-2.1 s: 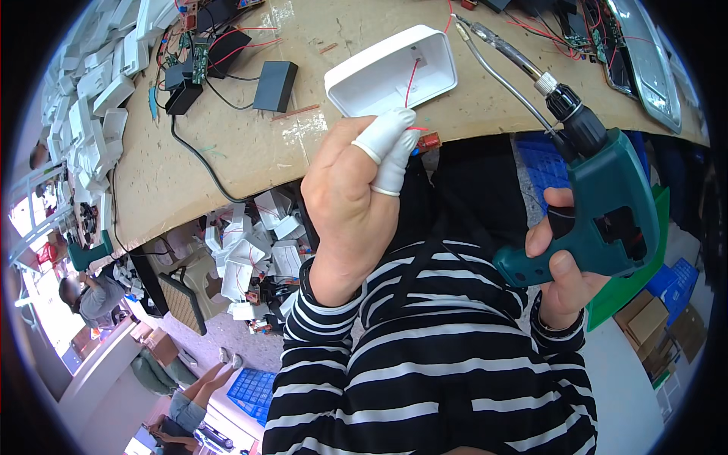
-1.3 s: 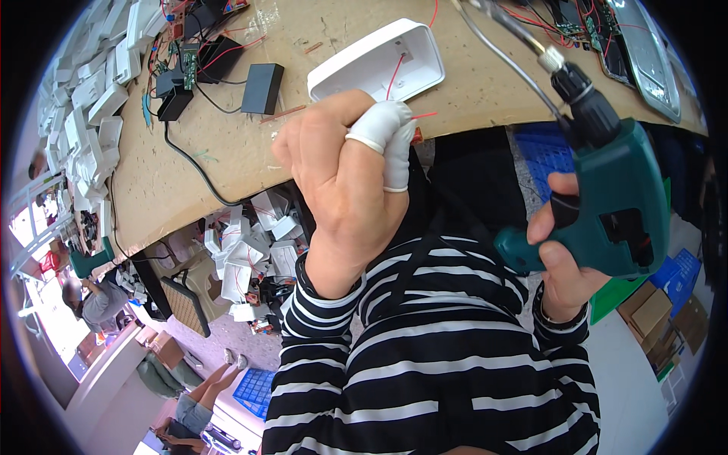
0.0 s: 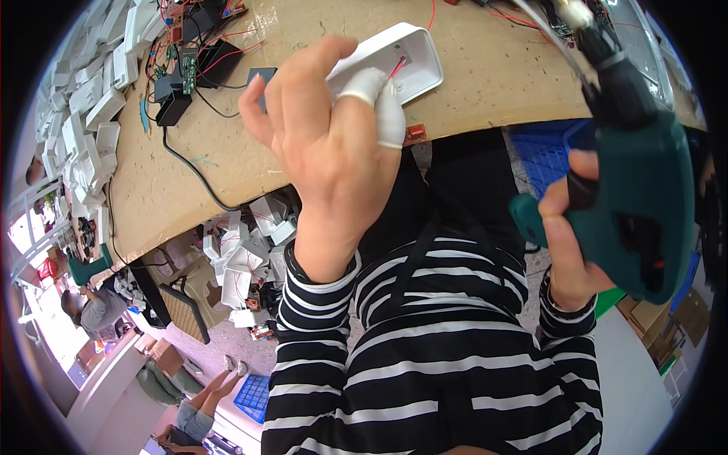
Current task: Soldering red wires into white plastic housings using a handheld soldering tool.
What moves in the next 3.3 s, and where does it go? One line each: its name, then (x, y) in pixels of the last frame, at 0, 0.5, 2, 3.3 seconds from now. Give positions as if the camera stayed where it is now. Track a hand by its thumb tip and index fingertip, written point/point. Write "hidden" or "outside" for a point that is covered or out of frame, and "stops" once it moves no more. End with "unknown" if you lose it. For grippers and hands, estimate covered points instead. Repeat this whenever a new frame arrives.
green soldering gun: (637, 193) (589, 232) (562, 178) (562, 177)
right hand: (550, 218)/(578, 157) (536, 255)/(552, 237) (524, 216)/(530, 199) (522, 216)/(528, 202)

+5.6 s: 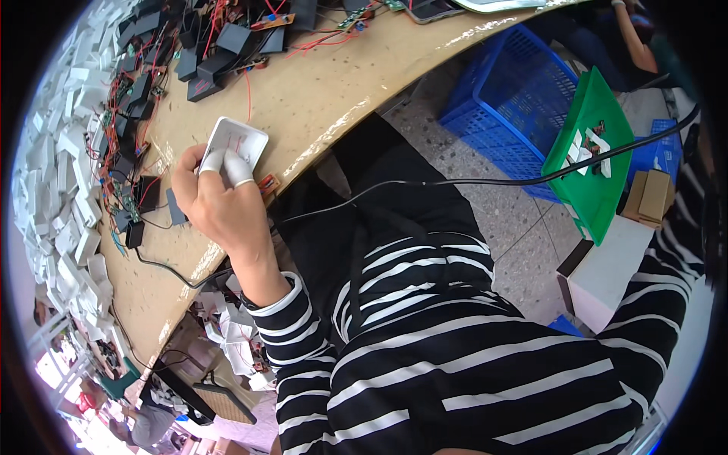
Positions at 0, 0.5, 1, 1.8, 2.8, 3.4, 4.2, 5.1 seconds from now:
green soldering gun: hidden hidden (499, 84) (409, 38) (369, 53) (361, 62) (445, 68) (434, 59)
white plastic housing: (233, 150) (248, 140) (189, 226) (243, 324) hidden hidden hidden hidden
circuit board with red wires: (267, 184) (278, 175) (224, 242) (269, 322) hidden hidden hidden hidden
white plastic housing: hidden hidden hidden hidden (122, 249) (136, 260) (214, 149) (214, 149)
left hand: (235, 152)/(229, 147) (245, 146)/(238, 143) (188, 239)/(178, 237) (246, 331)/(241, 328) (128, 254)/(125, 254) (161, 264)/(155, 262) (201, 188)/(184, 181) (117, 160)/(110, 156)

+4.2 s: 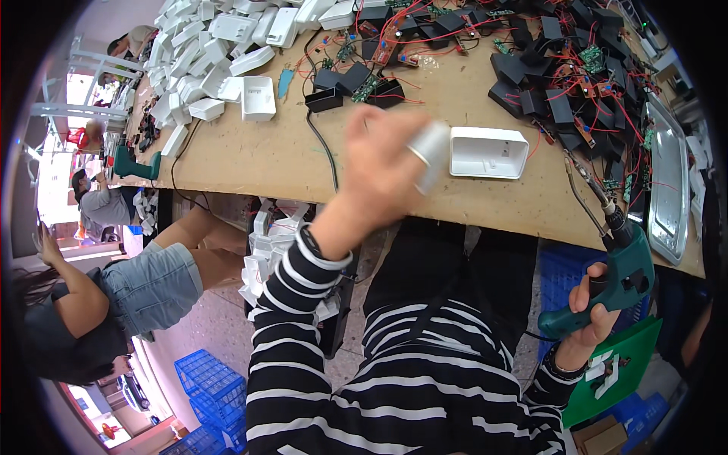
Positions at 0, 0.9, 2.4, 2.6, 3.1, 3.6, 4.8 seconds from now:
green soldering gun: (626, 270) (626, 260) (608, 223) (607, 219) (607, 206) (613, 210) (575, 188)
black module with circuit board and red wires: (382, 51) (382, 51) (352, 132) (308, 103) (266, 69) (297, 63) (371, 173)
left hand: (430, 156)/(432, 137) (365, 22)/(360, 9) (340, 84)/(341, 71) (218, 44)/(222, 41) (183, 8)/(186, 9) (188, 9)/(193, 10) (475, 193)/(484, 184)
right hand: (597, 308)/(609, 257) (598, 302)/(607, 252) (590, 264)/(589, 209) (588, 263)/(587, 209) (588, 254)/(587, 203) (592, 257)/(592, 206) (546, 218)/(559, 170)

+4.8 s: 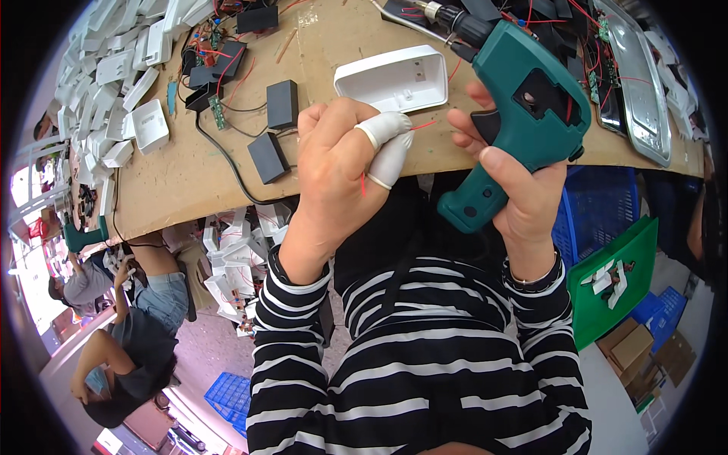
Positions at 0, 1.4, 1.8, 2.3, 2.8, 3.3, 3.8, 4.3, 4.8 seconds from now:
green soldering gun: (529, 97) (555, 238) (543, 229) (538, 215) (536, 205) stops
white plastic housing: (391, 81) (409, 76) stops
left hand: (397, 136)/(401, 123) (394, 95)/(388, 88) (393, 94)/(391, 80) (404, 95)/(401, 82) unknown
right hand: (497, 145)/(501, 79) (504, 288)/(529, 225) (495, 276)/(515, 218) (493, 265)/(514, 209) (490, 255)/(521, 197) (490, 254)/(515, 201) (490, 254)/(504, 217) (490, 256)/(508, 214) (491, 259)/(511, 212)

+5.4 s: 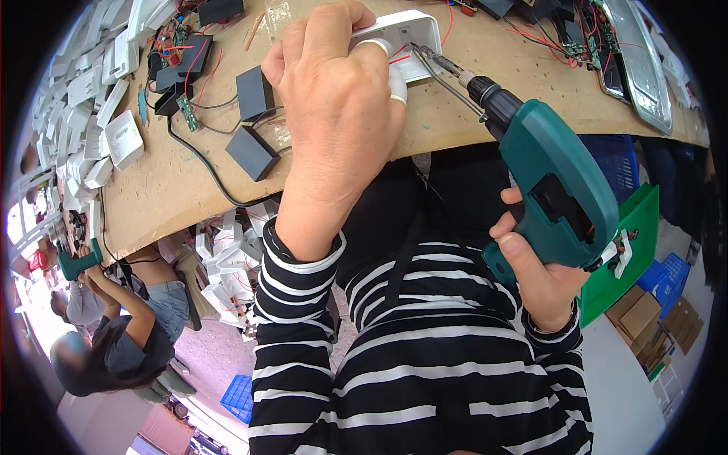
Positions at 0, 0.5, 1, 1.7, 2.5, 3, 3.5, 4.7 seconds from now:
green soldering gun: (555, 176) (556, 179) (583, 208) (616, 212) (549, 70) (546, 71) (639, 147) (560, 193)
white plastic housing: (392, 47) (392, 47) (392, 45) (388, 54) (365, 37) (365, 37) (365, 37) (394, 46)
black module with circuit board and red wires: (254, 152) (254, 153) (253, 152) (250, 153) (254, 151) (261, 149) (263, 149) (266, 145)
left hand: (385, 64)/(384, 51) (386, 67)/(383, 52) (383, 65)/(378, 51) (371, 102)/(377, 78) (380, 110)/(404, 84) (399, 118)/(418, 98) (390, 89)/(383, 78) (373, 54)/(372, 48)
right hand: (505, 239)/(531, 180) (504, 241)/(528, 184) (524, 266)/(559, 190) (553, 260)/(589, 179) (471, 123)/(500, 58) (466, 127)/(484, 71) (548, 161)/(604, 109) (508, 244)/(525, 182)

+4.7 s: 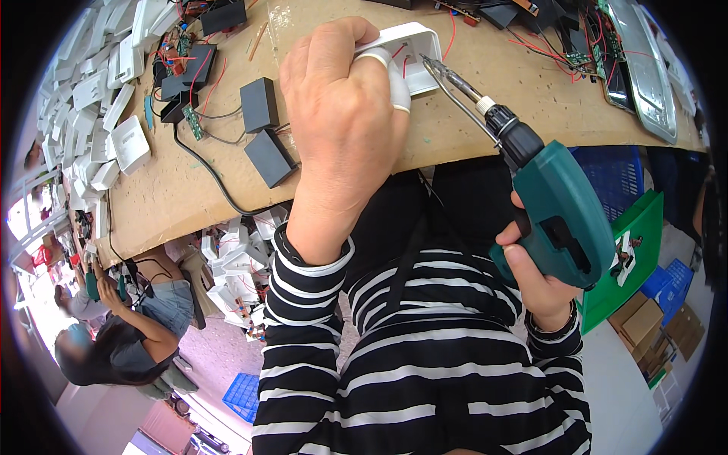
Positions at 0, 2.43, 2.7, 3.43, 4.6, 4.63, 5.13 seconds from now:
green soldering gun: (560, 207) (553, 184) (553, 186) (551, 192) (568, 209) (571, 212) (595, 216)
right hand: (507, 256)/(524, 195) (504, 236)/(527, 175) (503, 237)/(525, 175) (504, 244)/(520, 186) (512, 253)/(544, 191) (514, 254)/(547, 192) (541, 252)/(575, 189)

